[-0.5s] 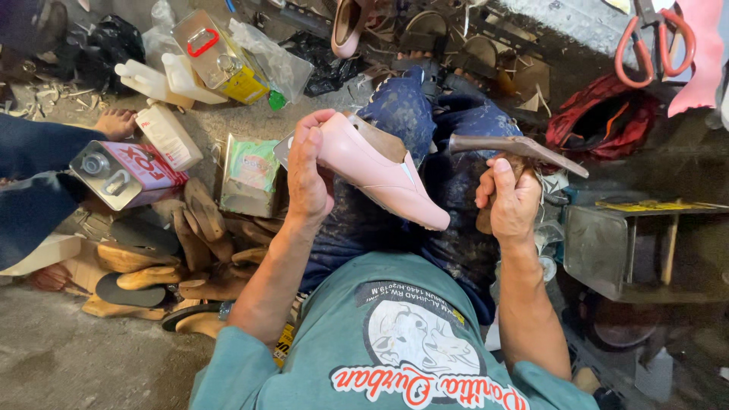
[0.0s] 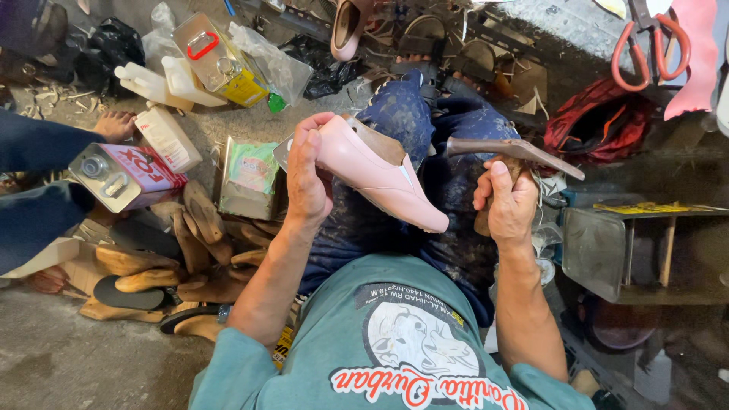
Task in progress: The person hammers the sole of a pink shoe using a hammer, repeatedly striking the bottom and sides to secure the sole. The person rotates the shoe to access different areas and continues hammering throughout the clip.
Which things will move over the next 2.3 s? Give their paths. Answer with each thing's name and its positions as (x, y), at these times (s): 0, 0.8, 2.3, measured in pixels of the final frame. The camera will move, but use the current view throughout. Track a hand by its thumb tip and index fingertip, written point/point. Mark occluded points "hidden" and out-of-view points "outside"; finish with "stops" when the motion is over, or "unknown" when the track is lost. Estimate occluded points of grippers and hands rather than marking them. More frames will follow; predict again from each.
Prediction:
pink shoe on a wooden last: (376, 173) (375, 174) (441, 185)
cobbler's hammer with wooden handle: (509, 162) (506, 162) (625, 45)
left hand: (308, 139)/(323, 125) (324, 147)/(324, 124) (390, 203)/(390, 162)
right hand: (500, 170)/(487, 173) (498, 170)/(483, 174) (546, 33)/(557, 10)

